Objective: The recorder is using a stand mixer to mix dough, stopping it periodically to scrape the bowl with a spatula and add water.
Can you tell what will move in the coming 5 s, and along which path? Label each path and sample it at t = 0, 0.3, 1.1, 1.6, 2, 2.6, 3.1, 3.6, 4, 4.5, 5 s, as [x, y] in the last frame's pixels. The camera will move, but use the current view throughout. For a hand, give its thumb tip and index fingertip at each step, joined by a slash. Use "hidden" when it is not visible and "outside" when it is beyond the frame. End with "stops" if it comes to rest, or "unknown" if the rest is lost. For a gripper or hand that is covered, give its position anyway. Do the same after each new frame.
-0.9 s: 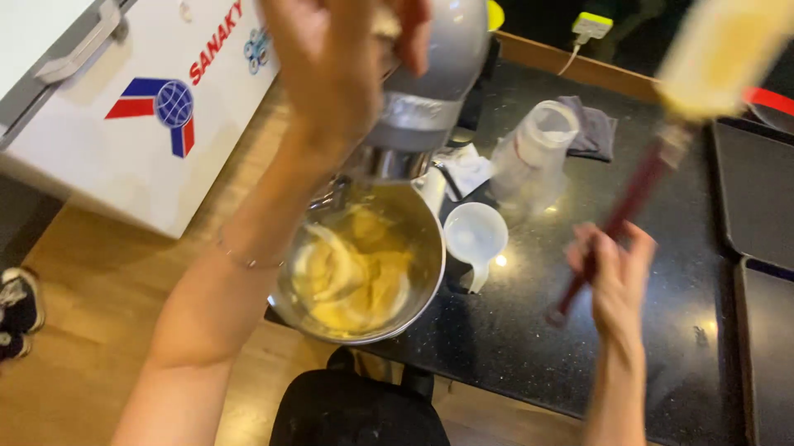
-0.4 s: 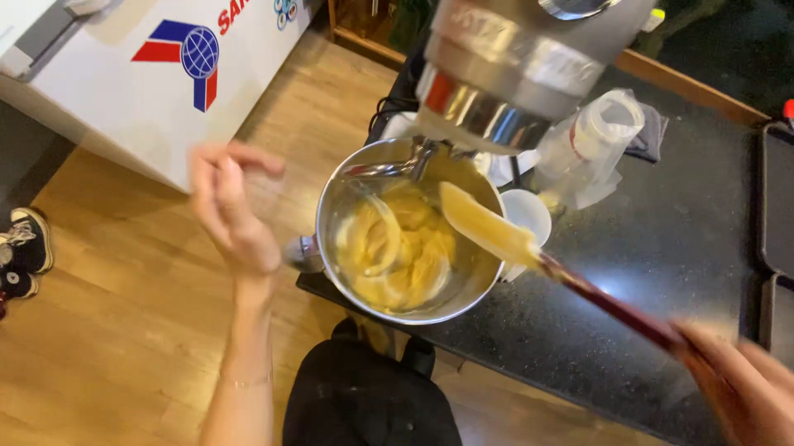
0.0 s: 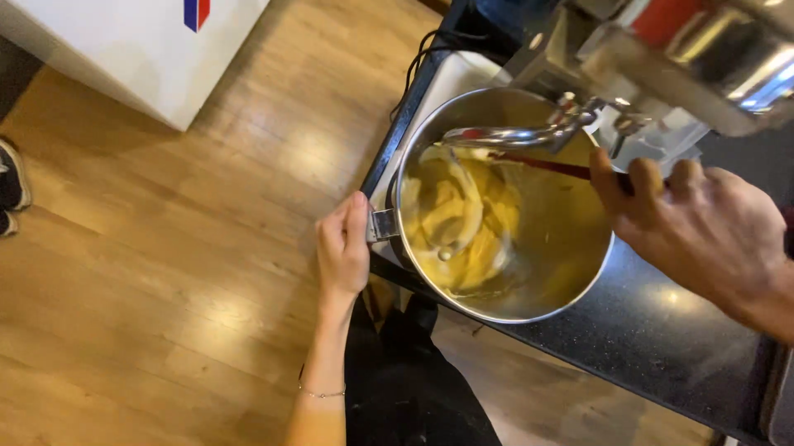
spatula with dark red handle: [558, 168] [556, 150] [517, 271] [497, 333] [458, 265] [493, 281] [585, 219] [645, 257] [586, 234] [550, 273] [623, 258]
left hand: [357, 197]/[367, 222] [347, 193]/[350, 220] [373, 236]/[349, 204] [390, 254]/[359, 225] [390, 258]/[364, 230] [414, 252]/[381, 232] [404, 263]/[376, 244] [399, 260]/[375, 243] [466, 205]/[447, 155] [529, 146]/[505, 121] [521, 145]/[501, 125]
right hand: [634, 189]/[598, 144] [609, 163]/[579, 133] unknown

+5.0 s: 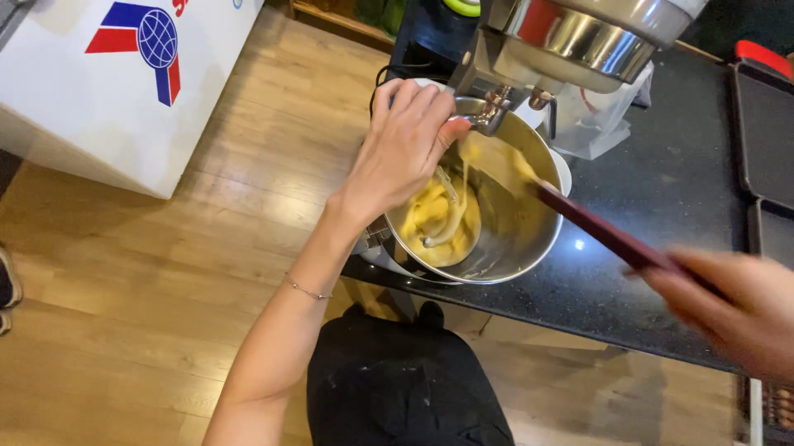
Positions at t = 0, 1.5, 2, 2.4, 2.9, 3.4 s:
spatula with dark red handle: [583, 221] [517, 218] [571, 279] [589, 266] [530, 248] hidden
left hand: [467, 127]/[448, 116] [464, 134]/[444, 128] [475, 128]/[459, 117] [475, 129]/[455, 127] [474, 130]/[455, 129] [451, 108]/[439, 108]
right hand: [651, 282]/[642, 287] [557, 261]/[578, 263] [643, 354]/[660, 354] [652, 322]/[633, 342] [581, 311]/[594, 315] unknown

